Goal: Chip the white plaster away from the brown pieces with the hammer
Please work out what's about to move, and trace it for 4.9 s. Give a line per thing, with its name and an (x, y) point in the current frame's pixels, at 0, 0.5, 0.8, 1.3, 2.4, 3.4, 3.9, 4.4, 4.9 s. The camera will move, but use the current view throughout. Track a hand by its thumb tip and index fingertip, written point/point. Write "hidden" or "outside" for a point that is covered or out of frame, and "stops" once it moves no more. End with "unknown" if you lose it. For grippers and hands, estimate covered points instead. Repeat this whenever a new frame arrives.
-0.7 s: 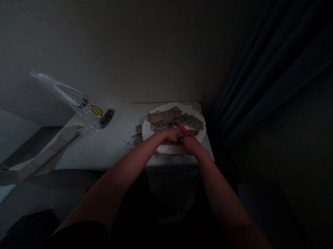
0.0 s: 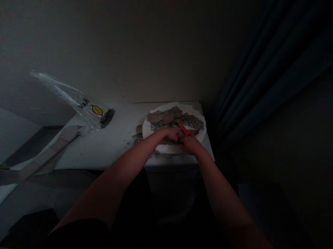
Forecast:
left hand: (176, 143)/(176, 142) (177, 143)/(177, 141) (177, 143)/(178, 142) (177, 143)/(177, 142) (164, 126)/(164, 128) (158, 124)/(158, 130) (154, 123)/(155, 132) (155, 122)/(159, 130) (171, 143)/(174, 137)
right hand: (182, 145)/(180, 144) (182, 145)/(179, 144) (182, 145)/(179, 144) (182, 144)/(180, 144) (177, 142)/(176, 142) (178, 140)/(177, 138) (176, 140)/(175, 136) (177, 139)/(175, 136) (177, 139)/(178, 139)

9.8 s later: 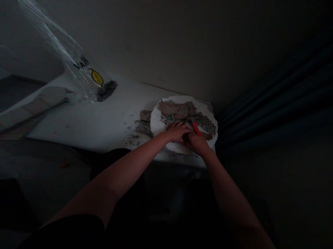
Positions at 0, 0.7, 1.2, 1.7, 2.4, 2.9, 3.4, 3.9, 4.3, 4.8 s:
right hand: (185, 142)/(187, 137) (186, 143)/(186, 137) (187, 141)/(186, 138) (188, 140)/(188, 139) (187, 139)/(187, 138) (192, 138)/(189, 137) (188, 139)/(189, 138) stops

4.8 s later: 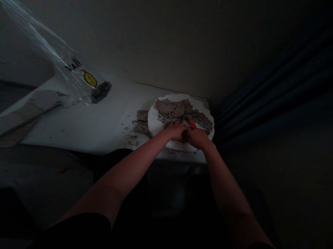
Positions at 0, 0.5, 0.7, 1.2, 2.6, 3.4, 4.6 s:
left hand: (183, 143)/(189, 132) (182, 143)/(188, 131) (186, 138)/(189, 131) (171, 123)/(169, 123) (178, 135)/(175, 137) stops
right hand: (186, 136)/(187, 137) (192, 132)/(192, 135) (191, 133)/(190, 136) (187, 128)/(189, 132) (184, 149)/(183, 138) (183, 149)/(180, 139) (178, 150)/(174, 142)

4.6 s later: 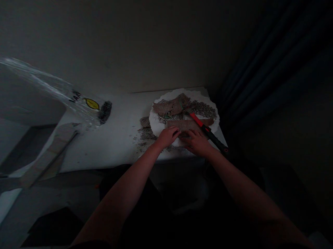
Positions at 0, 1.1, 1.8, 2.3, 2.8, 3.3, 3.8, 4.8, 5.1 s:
hammer with red and black handle: (203, 127) (202, 146) (191, 155) (194, 150) (193, 153) (190, 158) (195, 152) (193, 156) (192, 153)
right hand: (186, 145)/(181, 138) (203, 157)/(203, 158) (195, 163)/(194, 163) (195, 163)/(194, 162) (194, 164)/(193, 162) (193, 166)/(192, 165) stops

